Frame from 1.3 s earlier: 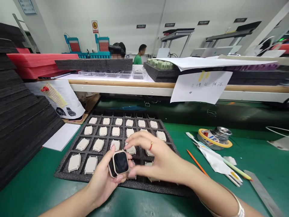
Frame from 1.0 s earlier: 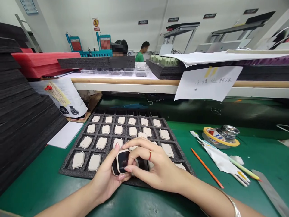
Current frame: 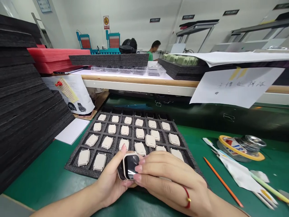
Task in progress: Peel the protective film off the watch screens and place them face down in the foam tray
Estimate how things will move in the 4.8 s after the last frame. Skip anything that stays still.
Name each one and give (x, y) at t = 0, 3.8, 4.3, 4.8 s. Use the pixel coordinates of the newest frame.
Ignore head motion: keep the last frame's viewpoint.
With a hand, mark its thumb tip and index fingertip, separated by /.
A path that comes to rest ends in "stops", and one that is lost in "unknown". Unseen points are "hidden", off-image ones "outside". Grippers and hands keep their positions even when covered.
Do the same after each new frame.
beige smartwatch body: (131, 166) (153, 136) stops
beige smartwatch body: (121, 171) hidden (140, 165) (152, 162)
right hand: (146, 182)/(134, 180) (153, 139)/(155, 133) (138, 182)/(140, 165) (150, 180)/(154, 166)

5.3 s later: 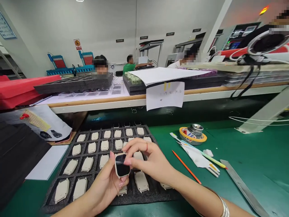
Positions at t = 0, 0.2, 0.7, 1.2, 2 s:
left hand: (116, 152)/(127, 161) (114, 149)/(127, 158) (113, 150)/(128, 160) (112, 150)/(131, 157) (116, 153)/(127, 164)
right hand: (124, 160)/(129, 161) (131, 155)/(134, 151) (118, 183)/(115, 155) (139, 144)/(137, 143) (118, 186)/(114, 159)

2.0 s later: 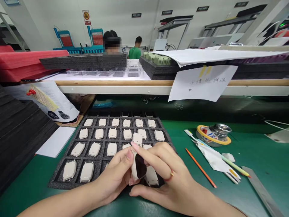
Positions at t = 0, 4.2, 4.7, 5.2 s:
right hand: (134, 183)/(132, 153) (142, 111)/(141, 107) (143, 115)/(144, 113) (139, 114)/(141, 108)

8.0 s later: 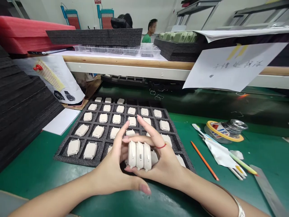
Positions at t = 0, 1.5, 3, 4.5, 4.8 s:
beige smartwatch body: (147, 156) (141, 159) (131, 153) (127, 154) (126, 153)
beige smartwatch body: (140, 155) (134, 158) (121, 156) (118, 156) (117, 157)
beige smartwatch body: (132, 154) (127, 159) (116, 159) (113, 158) (112, 159)
left hand: (151, 186)/(138, 130) (148, 172)/(143, 156) (125, 138)/(136, 145) (121, 136)/(134, 145) (120, 138)/(133, 147)
right hand: (127, 172)/(137, 116) (128, 183)/(133, 130) (144, 140)/(148, 145) (139, 168)/(127, 167) (132, 172)/(123, 166)

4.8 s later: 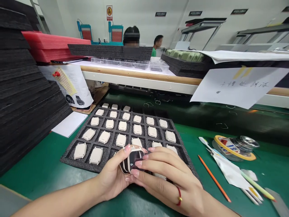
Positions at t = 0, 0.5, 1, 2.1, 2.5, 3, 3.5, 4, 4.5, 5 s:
beige smartwatch body: (136, 160) (138, 160) (147, 155) (149, 152) (149, 152) (149, 152) (149, 152) hidden hidden hidden
beige smartwatch body: (127, 163) (127, 161) (123, 149) (137, 163) (137, 162) (136, 163) (138, 164) (146, 155) (151, 152) (151, 152)
beige smartwatch body: (122, 165) (122, 162) (121, 159) (126, 166) (126, 166) (126, 167) (126, 167) (128, 155) (128, 160) (140, 163)
left hand: (132, 144)/(142, 155) (135, 145)/(137, 151) (129, 138)/(132, 147) (133, 140)/(147, 158) (133, 142)/(142, 160) (134, 144)/(141, 164) (133, 143)/(143, 159) (144, 153)/(143, 154) (131, 137)/(139, 162) (140, 144)/(147, 156)
right hand: (142, 181)/(135, 173) (136, 175)/(137, 147) (148, 161)/(146, 149) (164, 137)/(167, 132) (152, 172)/(143, 170) (137, 182)/(135, 161) (138, 174)/(136, 150) (147, 161)/(143, 143) (147, 167)/(145, 136) (141, 173)/(142, 158)

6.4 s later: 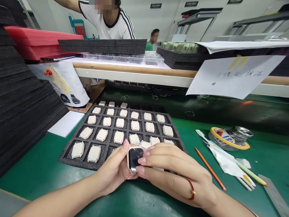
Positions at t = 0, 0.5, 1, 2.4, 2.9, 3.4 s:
beige smartwatch body: (135, 159) (134, 160) (146, 146) hidden hidden hidden
left hand: (133, 140)/(144, 155) (130, 138)/(141, 154) (129, 139)/(128, 157) unknown
right hand: (147, 172)/(140, 170) (133, 171)/(133, 146) (147, 152)/(143, 136) (147, 102)/(148, 99) (151, 112)/(152, 107) (160, 126)/(162, 117)

